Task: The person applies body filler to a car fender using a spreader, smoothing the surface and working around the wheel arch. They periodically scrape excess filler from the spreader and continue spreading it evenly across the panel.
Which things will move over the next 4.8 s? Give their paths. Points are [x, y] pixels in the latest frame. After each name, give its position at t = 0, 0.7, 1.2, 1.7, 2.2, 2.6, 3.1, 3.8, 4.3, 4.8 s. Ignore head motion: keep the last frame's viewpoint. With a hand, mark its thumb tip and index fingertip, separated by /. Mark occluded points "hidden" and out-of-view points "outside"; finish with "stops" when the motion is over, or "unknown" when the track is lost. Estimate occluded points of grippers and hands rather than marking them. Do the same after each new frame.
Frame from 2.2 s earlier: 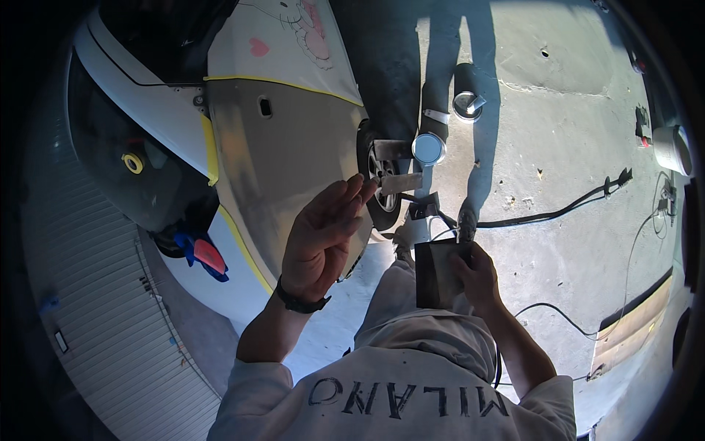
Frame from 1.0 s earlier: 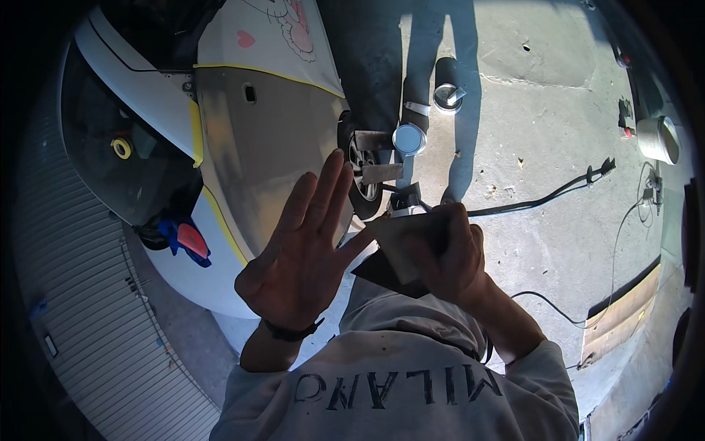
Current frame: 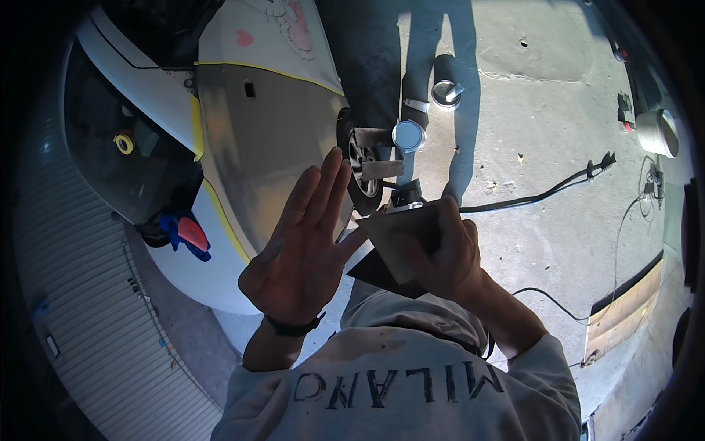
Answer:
black rectangular spreader: [386, 272] [361, 313] [373, 301] [383, 215] [429, 227] [436, 233] [391, 206] [428, 228] [412, 228] [371, 279]
gray sandpaper sheet: [400, 243] [371, 286] [392, 264] [420, 280] [494, 211] [457, 231] [452, 269] [508, 203] [495, 217] [427, 259]
left hand: [269, 251]/[316, 157] [227, 234]/[309, 169] [238, 234]/[301, 172] [362, 222]/[374, 202] [406, 220]/[408, 194] [419, 229]/[426, 207] [377, 205]/[383, 186] [404, 231]/[406, 210] [394, 242]/[395, 220] [346, 274]/[347, 252]
right hand: [396, 238]/[421, 210] [369, 284]/[390, 253] [394, 249]/[410, 230] [426, 295]/[415, 289] [495, 227]/[489, 212] [473, 216]/[475, 219] [442, 269]/[468, 261] [495, 227]/[490, 213] [506, 201]/[499, 206] [414, 249]/[426, 251]

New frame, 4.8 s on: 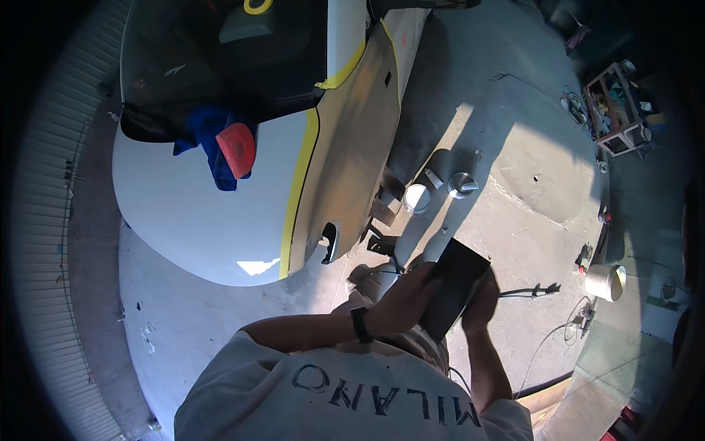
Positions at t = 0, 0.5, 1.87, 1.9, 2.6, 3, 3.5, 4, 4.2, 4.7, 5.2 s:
black rectangular spreader: [453, 289] [386, 256] [456, 242] [456, 243] [416, 312] [428, 297] [415, 310] [409, 323] [409, 320] [418, 301] [418, 299]
gray sandpaper sheet: [478, 291] [447, 279] [466, 231] [466, 233] [429, 305] [442, 291] [429, 304] [423, 318] [423, 315] [432, 296] [431, 295]
left hand: [432, 278]/[434, 260] [368, 261]/[373, 251] [332, 199]/[332, 149] [329, 208]/[330, 157] [312, 300]/[310, 260] [316, 246]/[313, 198] [310, 285]/[303, 243] [307, 283]/[301, 243] [314, 260]/[308, 216] [308, 273]/[301, 228] [342, 172]/[343, 126]
right hand: [478, 280]/[473, 287] [444, 257]/[440, 262] [464, 215]/[463, 217] [464, 217]/[462, 219] [432, 291]/[434, 282] [447, 277]/[448, 275] [434, 289]/[436, 282] [429, 304]/[431, 297] [429, 300]/[431, 292] [437, 282]/[439, 279] [437, 280]/[439, 276]

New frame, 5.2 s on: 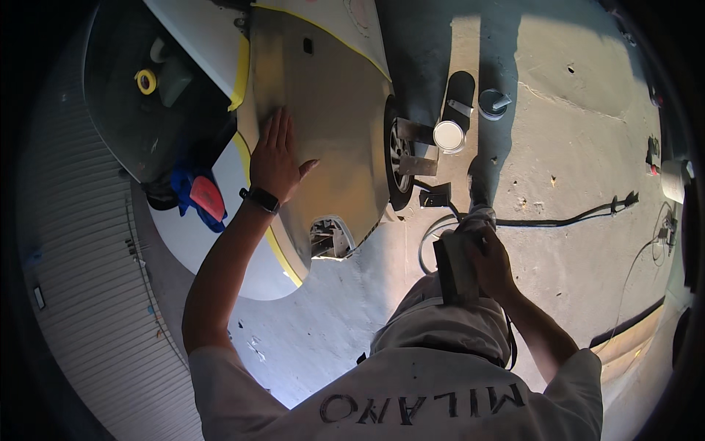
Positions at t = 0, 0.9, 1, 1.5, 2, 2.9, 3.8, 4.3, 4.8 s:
black rectangular spreader: [448, 271] [499, 184] [501, 194] [479, 177] [483, 170] [366, 145] [330, 245] [195, 177] [192, 195]
gray sandpaper sheet: [464, 262] [513, 179] [514, 190] [493, 170] [497, 163] [419, 100] [370, 214] [193, 178] [186, 198]
left hand: [317, 163]/[292, 120] [351, 92]/[347, 63] [359, 94]/[354, 66] [317, 72]/[313, 44] [282, 62]/[270, 28] [357, 149]/[362, 148] [317, 249]/[314, 224] [207, 173]/[189, 179] [376, 275]/[371, 262]
right hand: [466, 243]/[471, 236] [516, 172]/[514, 177] [517, 182]/[517, 188] [493, 160]/[495, 162] [495, 153]/[497, 157] [410, 82]/[401, 91] [361, 193]/[364, 180] [416, 244]/[412, 219] [478, 245]/[473, 232]

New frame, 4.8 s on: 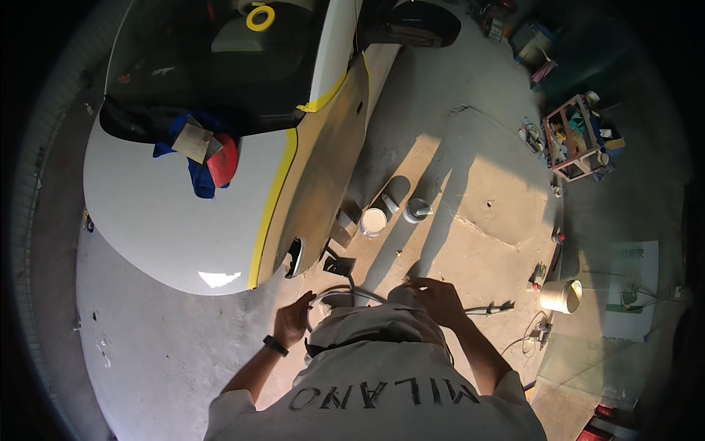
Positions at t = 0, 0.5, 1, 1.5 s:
left hand: [304, 305]/[301, 293] [343, 367]/[344, 364] [473, 239]/[466, 217] [409, 221]/[410, 210]
right hand: [417, 289]/[412, 282] [496, 238]/[486, 238] [505, 209]/[473, 206] [508, 180]/[500, 173]

